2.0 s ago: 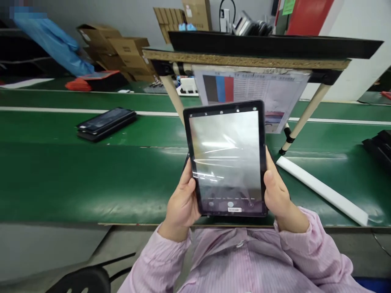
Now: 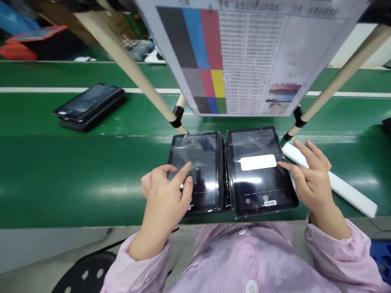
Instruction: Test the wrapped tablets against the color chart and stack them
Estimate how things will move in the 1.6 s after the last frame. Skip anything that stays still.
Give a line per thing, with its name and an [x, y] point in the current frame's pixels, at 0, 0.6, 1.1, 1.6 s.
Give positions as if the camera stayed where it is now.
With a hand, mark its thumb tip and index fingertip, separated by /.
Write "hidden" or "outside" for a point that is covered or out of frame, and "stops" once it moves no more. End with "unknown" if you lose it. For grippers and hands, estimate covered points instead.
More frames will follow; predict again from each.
wrapped black tablet: [260, 170] [260, 170] [264, 168] [184, 182]
left hand: [189, 176]/[193, 166] [202, 177]/[207, 168] [257, 189]/[246, 163] [151, 198]/[155, 179]
right hand: [292, 166]/[276, 164] [304, 164]/[289, 156] [300, 153]/[289, 145] [227, 172]/[225, 147]

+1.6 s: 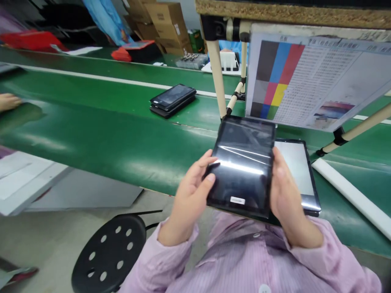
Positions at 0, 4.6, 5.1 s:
stack of wrapped tablets: [173, 99] [165, 117] [200, 141]
left hand: [215, 173]/[218, 160] [142, 139]/[141, 134] unknown

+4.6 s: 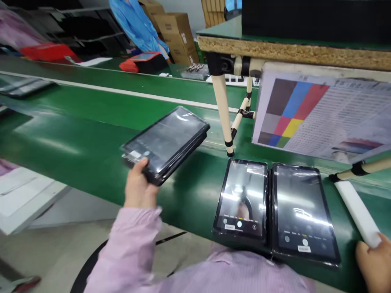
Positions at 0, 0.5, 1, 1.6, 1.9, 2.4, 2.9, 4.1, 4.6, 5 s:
stack of wrapped tablets: [166, 143] [202, 171] [244, 203] stops
white foam strip: hidden [373, 234] outside [323, 205] [323, 207] [325, 207] [323, 205] [316, 201] [369, 242] [378, 259]

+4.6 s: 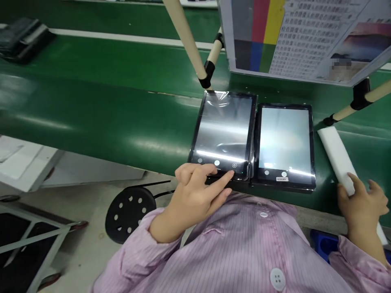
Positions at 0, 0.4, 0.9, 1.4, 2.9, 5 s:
wrapped black tablet: [224, 134] [224, 134] [213, 133] [222, 140] [283, 110] [226, 139]
wrapped black tablet: [285, 145] [284, 147] [298, 155] [298, 155] hidden [293, 147]
white foam strip: [348, 177] [356, 192] stops
left hand: [225, 185]/[231, 174] [217, 175]/[209, 149] [180, 141]/[185, 132] [186, 155]/[197, 139] [211, 167]/[203, 126] [196, 134]/[196, 125]
right hand: [336, 183]/[352, 170] [306, 171]/[312, 152] [319, 167]/[332, 151] [258, 159]/[261, 132] [370, 146]/[303, 121] [317, 153]/[332, 124]

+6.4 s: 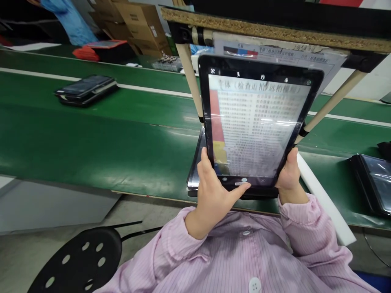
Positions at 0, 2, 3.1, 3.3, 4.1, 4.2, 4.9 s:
wrapped black tablet: [255, 124] [265, 165] stops
left hand: [249, 181]/[203, 146] [240, 184]/[249, 167] [223, 160]/[227, 157] [225, 160]/[228, 155] [215, 154]/[220, 150] [226, 148]/[231, 145] [239, 135]/[240, 139]

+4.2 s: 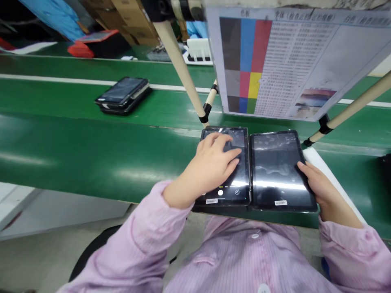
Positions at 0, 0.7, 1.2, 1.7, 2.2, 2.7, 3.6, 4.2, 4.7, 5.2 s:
left hand: [233, 156]/[238, 151] [247, 137]/[248, 140] [218, 147]/[224, 145] [216, 161]/[223, 156] [247, 134]/[251, 136] [229, 138]/[230, 140] [236, 135]/[245, 140] [206, 152]/[220, 149] [217, 165]/[228, 160] [220, 165]/[234, 162]
right hand: [293, 162]/[289, 163] [297, 164]/[290, 163] [299, 165]/[293, 162] [296, 166]/[294, 160] [295, 167]/[291, 162] [297, 167]/[293, 163] [246, 149]/[242, 141] [297, 150]/[288, 145] [300, 175]/[300, 170] [295, 165]/[293, 167]

